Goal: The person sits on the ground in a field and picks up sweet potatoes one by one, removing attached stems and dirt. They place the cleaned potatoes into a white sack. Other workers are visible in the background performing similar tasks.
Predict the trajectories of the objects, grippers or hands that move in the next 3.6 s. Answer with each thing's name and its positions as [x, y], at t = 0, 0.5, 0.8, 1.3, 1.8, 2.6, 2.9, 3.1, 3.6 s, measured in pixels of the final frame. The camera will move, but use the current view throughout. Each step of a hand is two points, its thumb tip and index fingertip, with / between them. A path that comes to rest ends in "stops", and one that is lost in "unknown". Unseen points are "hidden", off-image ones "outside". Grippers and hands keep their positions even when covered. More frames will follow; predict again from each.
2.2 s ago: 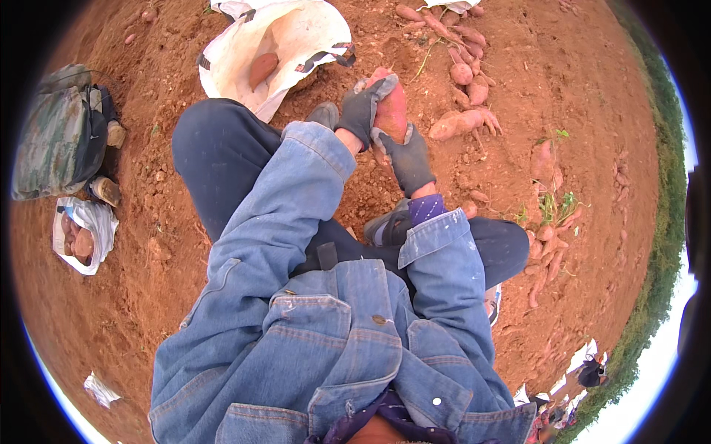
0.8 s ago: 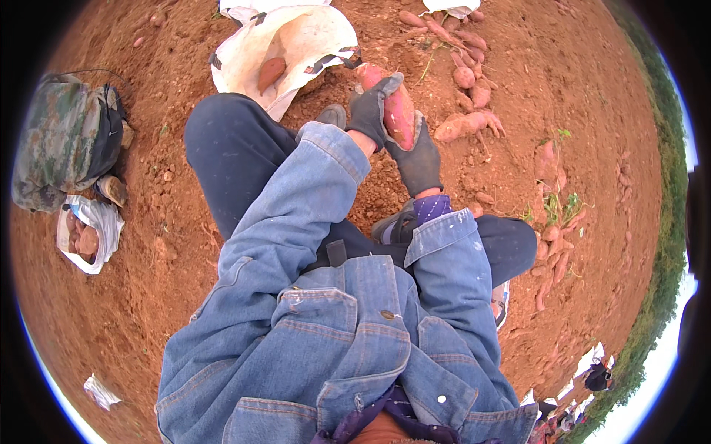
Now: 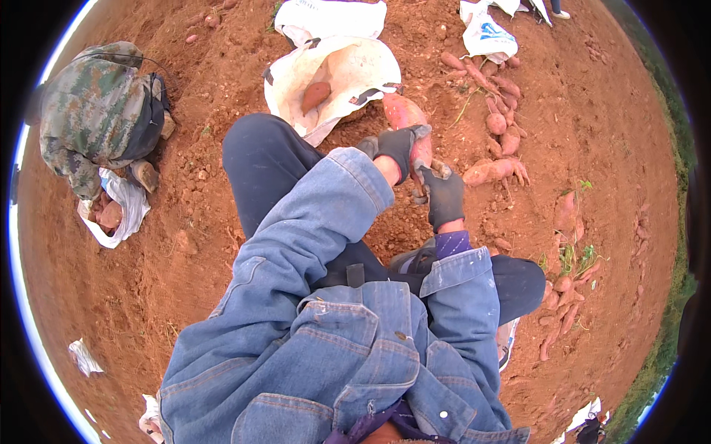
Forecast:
plump reddish sweet potato: [411, 128] [319, 99] [324, 94] [310, 123] stops
white sack with black handles: [329, 84] [329, 84] [329, 84] [329, 84] [341, 85] [312, 95] [320, 93] [326, 89] [333, 87]
left hand: [422, 125]/[413, 135] [338, 102]/[324, 89] [328, 110]/[314, 103] [361, 52]/[349, 42] [300, 104]/[292, 91] [270, 62]/[265, 61] [259, 67]/[253, 69] [256, 56]/[251, 59] [289, 43]/[278, 36]
right hand: [420, 165]/[421, 165] [429, 168]/[424, 167] [432, 171]/[429, 170] [430, 179]/[427, 180] [374, 131]/[372, 148] [348, 134]/[346, 148] [359, 138]/[359, 147] [366, 137]/[376, 135] [371, 131]/[378, 130]

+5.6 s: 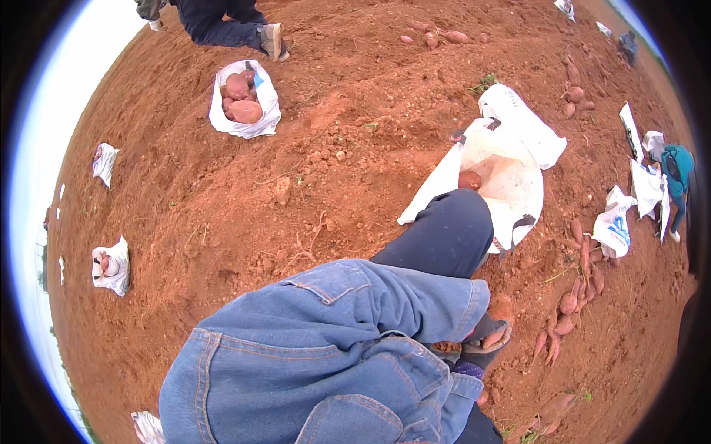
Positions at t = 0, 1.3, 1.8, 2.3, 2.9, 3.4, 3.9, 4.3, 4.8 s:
long knobbly sweet potato: [500, 316] [463, 299] [461, 303] [456, 298] [460, 299] [467, 303] [476, 301] stops
left hand: [499, 335]/[497, 314] [475, 311]/[458, 299] [474, 302]/[454, 297] [464, 318]/[451, 294] [463, 320]/[456, 297] [458, 325]/[456, 302] [454, 319]/[456, 302] [461, 319]/[463, 304] [462, 319]/[464, 304]
right hand: [473, 329]/[506, 324] [477, 302]/[462, 311] [492, 311]/[475, 310] [472, 284]/[463, 297] [491, 299]/[475, 305] [480, 303]/[468, 311] [470, 291]/[467, 305] [471, 298]/[471, 304] [473, 291]/[472, 299]

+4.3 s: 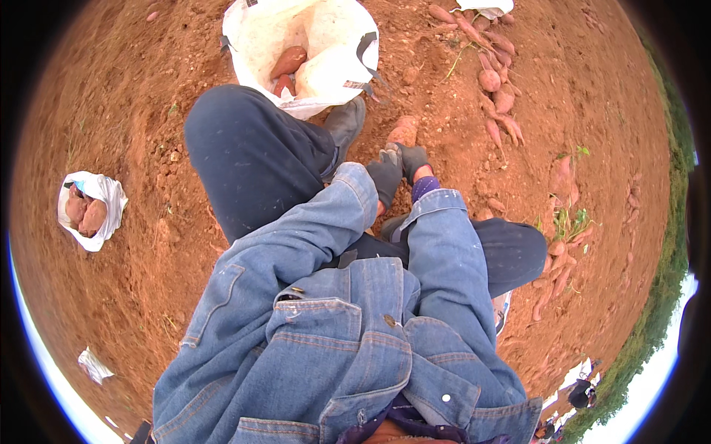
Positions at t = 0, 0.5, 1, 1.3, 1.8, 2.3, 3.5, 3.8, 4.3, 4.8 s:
long knobbly sweet potato: [400, 142] [400, 140] [399, 143] [400, 153] [396, 158] [407, 168] [431, 149] [432, 151] [432, 146] [442, 131]
left hand: [393, 177]/[383, 162] [393, 176]/[384, 161] [397, 177]/[388, 162] [401, 177]/[393, 162] [396, 185]/[389, 171] [389, 196]/[383, 175] [434, 177]/[425, 161] [418, 186]/[408, 171] [408, 191]/[410, 184] [427, 176]/[420, 163]
right hand: [391, 146]/[398, 150] [384, 140]/[393, 146] [383, 143]/[397, 152] [402, 136]/[420, 147] [406, 136]/[415, 149] [429, 128]/[425, 143] [494, 126]/[469, 124] [485, 120]/[467, 120] [487, 109]/[467, 96] [486, 118]/[458, 115]

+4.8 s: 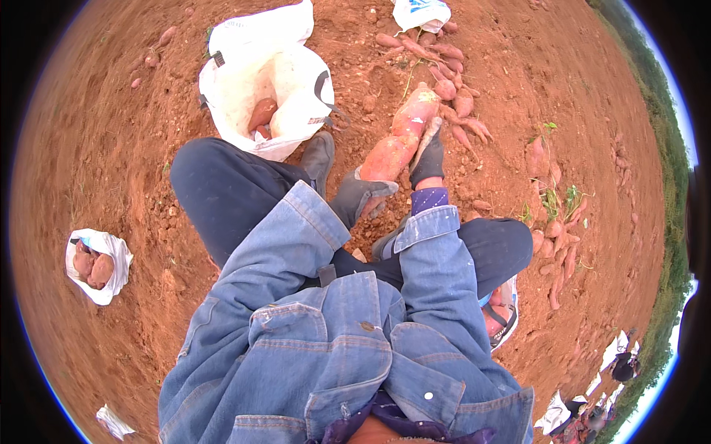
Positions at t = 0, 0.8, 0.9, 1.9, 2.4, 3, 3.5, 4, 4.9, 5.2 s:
white sack with black handles: [267, 100] [267, 100] [267, 100] [267, 100] [276, 92] [280, 90] [265, 98] [275, 103] [283, 113] [253, 102]
long knobbly sweet potato: [400, 142] [298, 119] [276, 107] [273, 90] [267, 108] stops
left hand: [393, 184]/[386, 175] [303, 100]/[330, 121] [286, 82]/[309, 104] [280, 88]/[273, 102] [304, 106]/[285, 112] [323, 135]/[305, 119] [327, 146]/[311, 126] [336, 156]/[326, 133] [233, 106]/[224, 118] [171, 101]/[168, 115]
right hand: [437, 120]/[415, 126] [432, 120]/[419, 114] [434, 130]/[420, 124] [426, 147]/[417, 147] [427, 143]/[418, 142] [423, 140]/[417, 139] [422, 137]/[415, 134] [427, 147]/[421, 150] [325, 126]/[330, 145] [297, 101]/[306, 105]

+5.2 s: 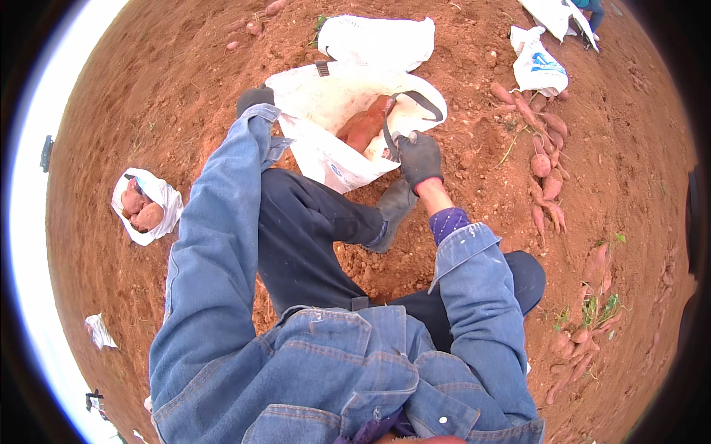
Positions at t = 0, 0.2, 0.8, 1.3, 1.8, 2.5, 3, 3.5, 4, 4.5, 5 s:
white sack with black handles: [353, 122] [367, 142] [366, 138] [365, 142] [379, 120] stops
small tapered sweet potato: [530, 290] [530, 290] [530, 290] [530, 290] [530, 290] [530, 290] [530, 290] [530, 290] [519, 290] [594, 270] [600, 257]
left hand: [266, 86]/[260, 98] [292, 120]/[284, 127] [289, 127]/[285, 129] [305, 144]/[303, 155] [303, 117]/[305, 119] [480, 218]/[486, 224] [525, 303]/[540, 274] [506, 318]/[517, 289] [508, 311]/[524, 284] [546, 258]/[562, 226] [561, 231]/[577, 218]
right hand: [399, 140]/[407, 145] [420, 150]/[424, 158] [414, 155]/[425, 163] [421, 155]/[425, 167] [450, 167]/[448, 178] [601, 241]/[586, 230] [505, 313]/[504, 310] [526, 295]/[538, 298] [512, 292]/[519, 300] [580, 261]/[575, 260] [582, 249]/[577, 240]

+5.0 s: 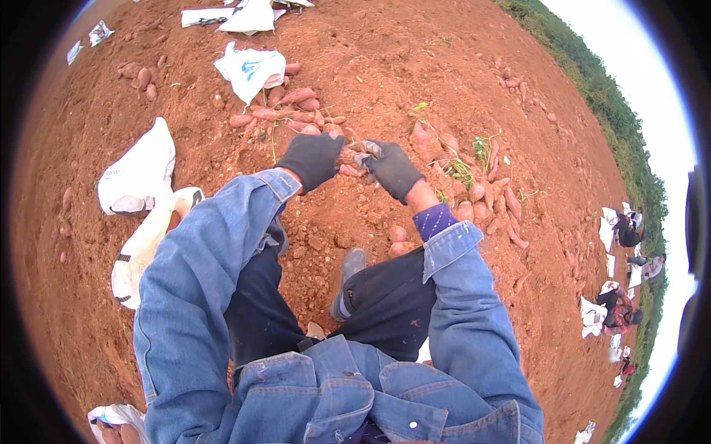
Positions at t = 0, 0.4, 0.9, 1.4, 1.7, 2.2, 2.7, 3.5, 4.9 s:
small tapered sweet potato: [360, 148] [365, 140] [356, 132] [355, 126] [360, 133] [361, 130] [336, 135] [329, 139] [350, 140]
left hand: [335, 166]/[336, 144] [319, 165]/[312, 149] [311, 159]/[307, 143] [348, 147]/[343, 139] [362, 158]/[353, 160] [341, 129]/[355, 147] [315, 129]/[316, 144] [315, 124]/[319, 132] [325, 117]/[331, 130]
right hand: [358, 157]/[351, 155] [363, 148]/[368, 146] [338, 136]/[354, 130] [340, 124]/[347, 137] [375, 114]/[369, 126] [338, 141]/[353, 133] [313, 160]/[329, 145] [329, 135]/[333, 141] [356, 127]/[346, 135]

